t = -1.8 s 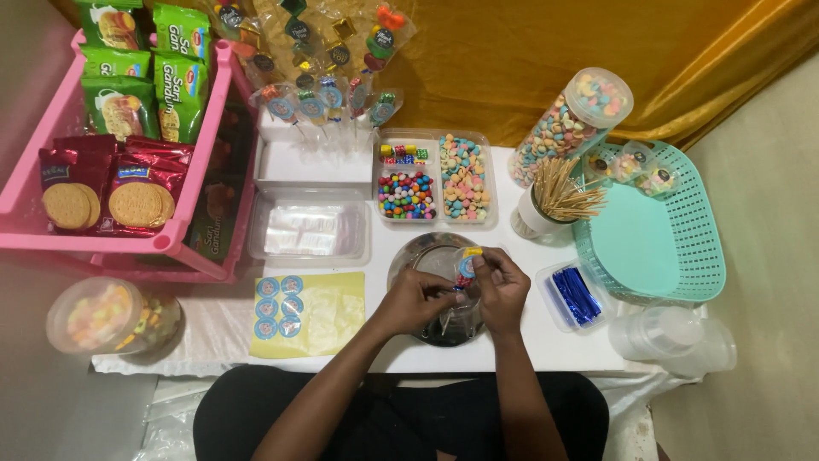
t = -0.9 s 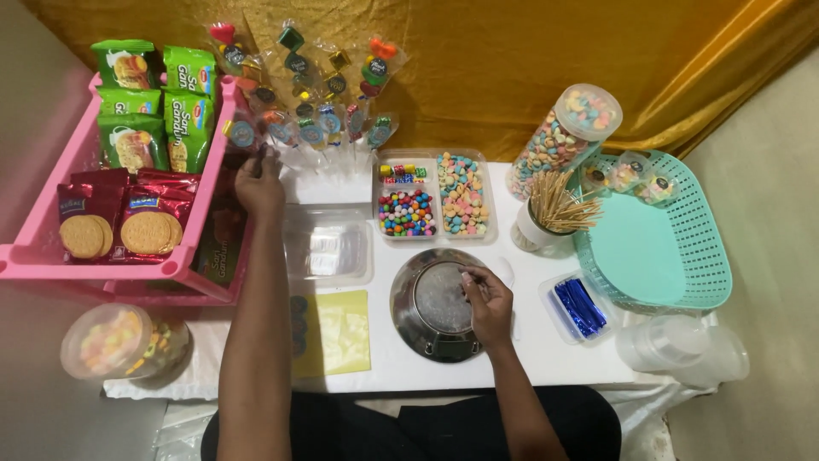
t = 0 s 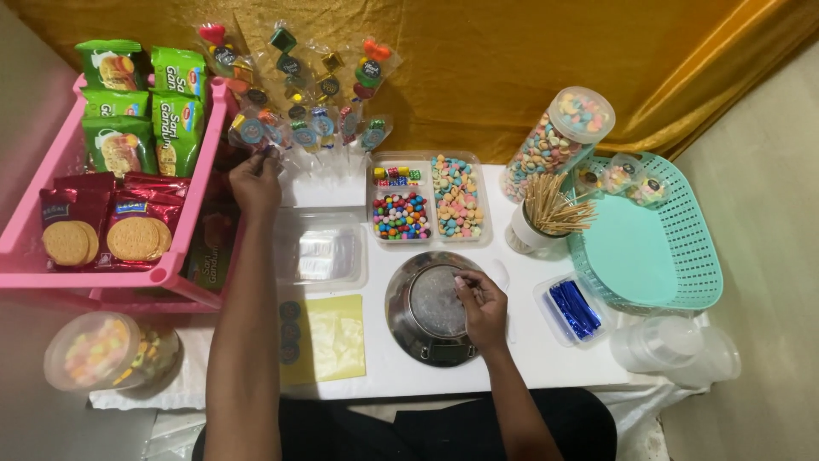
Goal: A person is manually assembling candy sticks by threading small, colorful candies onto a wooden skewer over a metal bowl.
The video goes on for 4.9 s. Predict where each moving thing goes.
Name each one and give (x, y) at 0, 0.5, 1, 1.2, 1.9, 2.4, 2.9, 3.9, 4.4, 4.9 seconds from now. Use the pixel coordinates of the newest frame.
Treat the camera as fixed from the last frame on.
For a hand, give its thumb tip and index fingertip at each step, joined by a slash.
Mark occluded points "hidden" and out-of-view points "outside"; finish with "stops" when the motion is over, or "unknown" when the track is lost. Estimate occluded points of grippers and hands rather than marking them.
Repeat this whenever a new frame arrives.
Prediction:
wooden skewer: hidden hidden hidden hidden hidden hidden hidden hidden (503, 304) (439, 297)
left hand: (275, 155)/(274, 150) (278, 164)/(280, 158) (279, 163)/(279, 157) (285, 155)/(278, 149) (295, 145)/(282, 144) (289, 152)/(262, 146) (449, 317)/(444, 283) (454, 322)/(451, 297) (441, 309)/(448, 296) (444, 310)/(440, 302)
right hand: (458, 280)/(455, 274) (458, 280)/(455, 274) (453, 281)/(452, 276) (453, 281)/(453, 276) (451, 281)/(450, 280) (452, 281)/(451, 279) (457, 281)/(456, 281) (552, 201)/(552, 200) (505, 307)/(513, 314) (451, 324)/(453, 320)

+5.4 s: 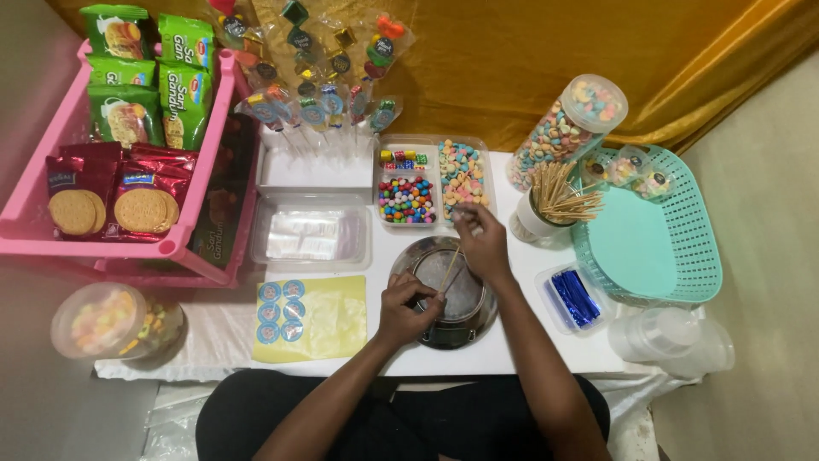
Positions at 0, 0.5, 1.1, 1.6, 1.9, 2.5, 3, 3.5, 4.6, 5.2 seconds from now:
red dotted cube candy: hidden hidden (439, 205) (472, 252) (469, 247) (468, 246) (468, 247) (464, 247) (456, 256) (447, 272)
right hand: (456, 217)/(457, 206) (422, 172)/(424, 170) (447, 199)/(448, 199) (481, 255)/(477, 248) (478, 250)/(473, 244) (477, 248)/(473, 242) (477, 249)/(472, 244) (473, 252)/(467, 244) (462, 257)/(457, 250) (446, 275)/(446, 267)

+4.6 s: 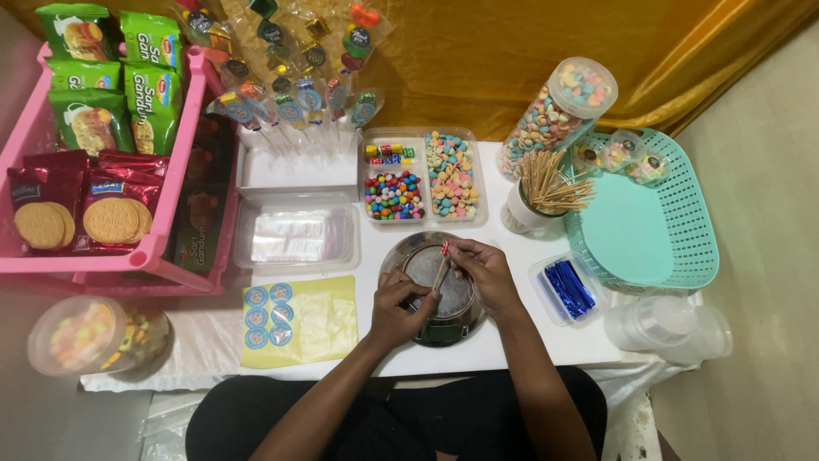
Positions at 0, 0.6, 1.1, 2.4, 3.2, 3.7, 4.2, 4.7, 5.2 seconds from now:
red dotted cube candy: (445, 248) (435, 266) (430, 270) (431, 274) (437, 281) stops
left hand: (435, 292)/(431, 292) (433, 286)/(428, 285) (430, 281)/(427, 277) (433, 282)/(430, 272) (437, 288)/(432, 281) stops
right hand: (451, 250)/(446, 242) (434, 269)/(435, 261) stops

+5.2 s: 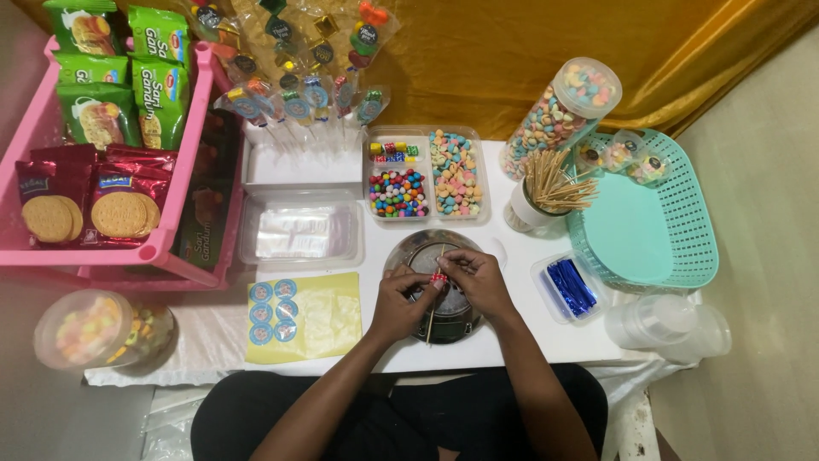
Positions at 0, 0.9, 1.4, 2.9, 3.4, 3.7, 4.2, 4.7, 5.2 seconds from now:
yellow cube candy: (376, 147) (374, 147) (395, 141) (450, 259) (444, 268) (442, 267) (443, 264) (445, 262) (445, 257)
right hand: (440, 261)/(438, 257) (376, 154)/(379, 149) (390, 146)/(394, 141) (450, 264)/(451, 243) (442, 277)/(445, 250) (447, 266)/(445, 248) (447, 263)/(448, 240) (444, 273)/(448, 237) (447, 266)/(452, 247)

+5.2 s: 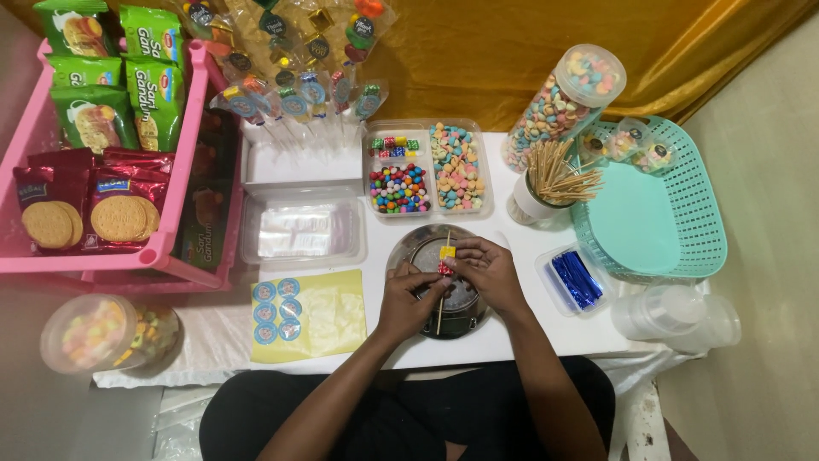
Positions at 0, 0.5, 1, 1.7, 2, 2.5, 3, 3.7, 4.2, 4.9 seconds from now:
wooden skewer: (443, 282) (442, 286) (442, 289) (441, 291) (440, 293) (438, 295) (439, 296) (439, 299) stops
yellow cube candy: (447, 252) (441, 256) (446, 263) (447, 263) (446, 266) (439, 265) stops
right hand: (448, 261)/(454, 242) (444, 263)/(447, 246) (458, 249)/(451, 240) (454, 252)/(452, 242) (452, 252)/(452, 244) (445, 262)/(445, 241) (411, 170)/(408, 161) (387, 149)/(382, 153) (377, 155)/(378, 154) (375, 158)/(386, 151)

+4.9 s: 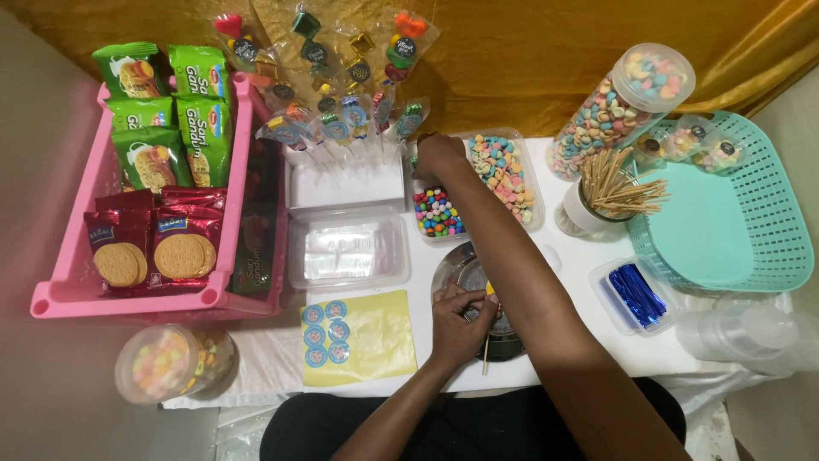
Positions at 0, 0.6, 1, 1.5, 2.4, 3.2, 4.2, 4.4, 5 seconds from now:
red dotted cube candy: hidden hidden hidden (440, 141) (504, 256) (497, 257) (496, 261) (495, 264) (490, 269)
right hand: (415, 171)/(425, 162) (421, 172)/(429, 165) (422, 173)/(422, 170) (433, 152)/(430, 142) (510, 261)/(508, 248) (501, 259)/(497, 250) (497, 260)/(499, 253) (494, 264)/(499, 256) (486, 273)/(491, 257)

